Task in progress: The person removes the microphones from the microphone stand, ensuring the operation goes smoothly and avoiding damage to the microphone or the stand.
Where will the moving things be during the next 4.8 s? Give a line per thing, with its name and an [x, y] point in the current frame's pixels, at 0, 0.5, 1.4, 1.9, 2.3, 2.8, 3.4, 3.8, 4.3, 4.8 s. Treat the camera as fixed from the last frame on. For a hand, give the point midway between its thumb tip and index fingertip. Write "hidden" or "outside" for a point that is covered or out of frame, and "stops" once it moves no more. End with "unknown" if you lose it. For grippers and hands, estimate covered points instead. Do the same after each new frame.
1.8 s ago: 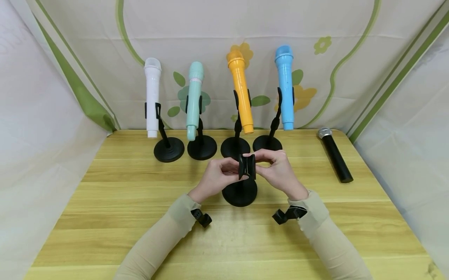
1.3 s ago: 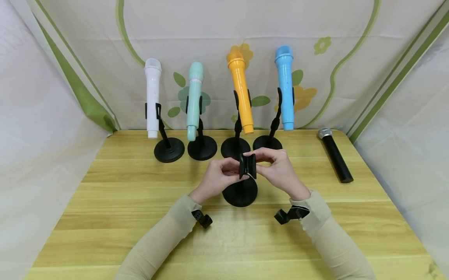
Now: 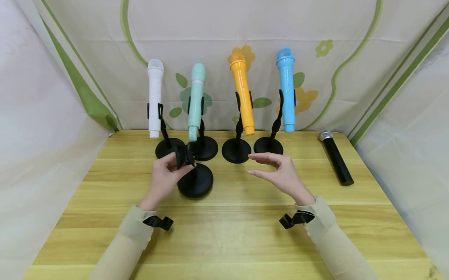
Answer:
black microphone stand: [192, 171] [153, 166] [122, 138] stops
black microphone stand: [165, 135] [165, 135] [165, 135] [165, 135] [165, 135] [165, 135] [165, 135] [166, 137] [167, 142] [172, 158]
white microphone: [154, 97] [154, 97] [154, 97] [154, 97] [154, 97] [154, 97] [154, 97] [154, 98] [155, 103] [155, 116]
left hand: [190, 163] [148, 158] [114, 127] [113, 125] [111, 127] [125, 133] [157, 128] [161, 134] [163, 135] [168, 150]
right hand: [251, 165] [254, 166] [256, 165] [257, 164] [259, 162] [262, 155] [248, 151] stops

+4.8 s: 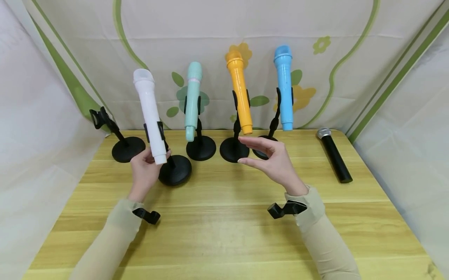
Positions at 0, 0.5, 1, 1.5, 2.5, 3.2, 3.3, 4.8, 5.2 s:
black microphone stand: [169, 159] [184, 173] [209, 182] [232, 186] [241, 188] stops
white microphone: [151, 116] [170, 132] [203, 140] [232, 144] [245, 147] [245, 146] [245, 146] [245, 130] [245, 128]
left hand: [165, 151] [183, 168] [205, 176] [231, 179] [244, 174] stops
right hand: [242, 150] [243, 152] [249, 152] [250, 150] [248, 143] [247, 141] [247, 141] [247, 124] [247, 120]

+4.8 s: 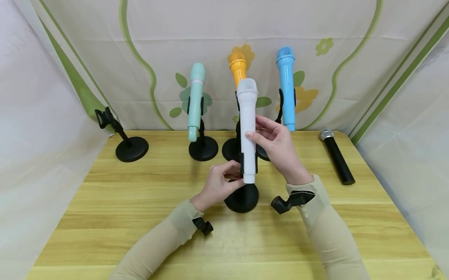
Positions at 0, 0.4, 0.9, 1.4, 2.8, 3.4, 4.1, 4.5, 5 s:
white microphone: [248, 131] [247, 128] [247, 128] [248, 128] [248, 120] [252, 102] [263, 95] [275, 96] [297, 95]
right hand: [250, 124] [249, 121] [250, 122] [248, 138] [250, 129] [252, 112] [265, 110] [276, 113] [297, 115]

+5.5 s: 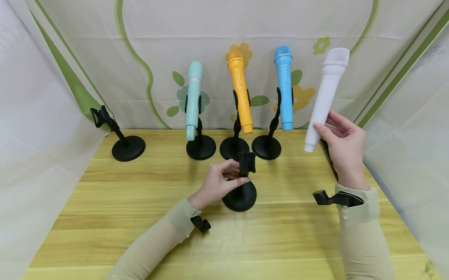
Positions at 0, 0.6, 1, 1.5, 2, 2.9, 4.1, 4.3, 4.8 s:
white microphone: [325, 100] [333, 118] [327, 134] [319, 148] [317, 155] stops
right hand: [323, 118] [333, 130] [329, 143] [322, 154] [321, 160] [323, 159] [325, 157] [326, 152] [316, 143]

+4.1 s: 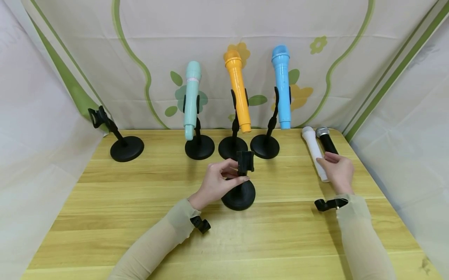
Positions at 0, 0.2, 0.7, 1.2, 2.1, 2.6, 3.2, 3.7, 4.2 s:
black microphone stand: [241, 184] [240, 184] [241, 184] [241, 184] [241, 184] [234, 182] [193, 169] [166, 153] [155, 139]
left hand: [246, 176] [246, 176] [246, 176] [246, 176] [245, 174] [239, 171] [192, 158] [163, 140] [151, 127]
right hand: [323, 155] [323, 151] [314, 142] [294, 141] [254, 161] [251, 165] [246, 165] [237, 164] [224, 159]

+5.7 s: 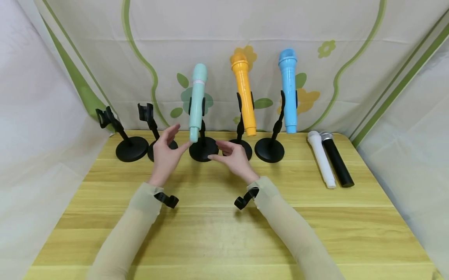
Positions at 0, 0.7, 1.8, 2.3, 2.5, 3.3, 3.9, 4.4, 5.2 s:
mint green microphone: [197, 102] [197, 102] [198, 106] [207, 125] [216, 136] [246, 156] stops
black microphone stand: [203, 136] [202, 136] [203, 142] [210, 159] [217, 167] [239, 185] stops
left hand: [183, 132] [198, 115] [199, 118] [204, 134] [212, 144] [241, 163] [244, 165] [245, 172] [246, 173]
right hand: [212, 148] [202, 134] [200, 138] [210, 154] [217, 162] [243, 183] [247, 180] [272, 148] [250, 142]

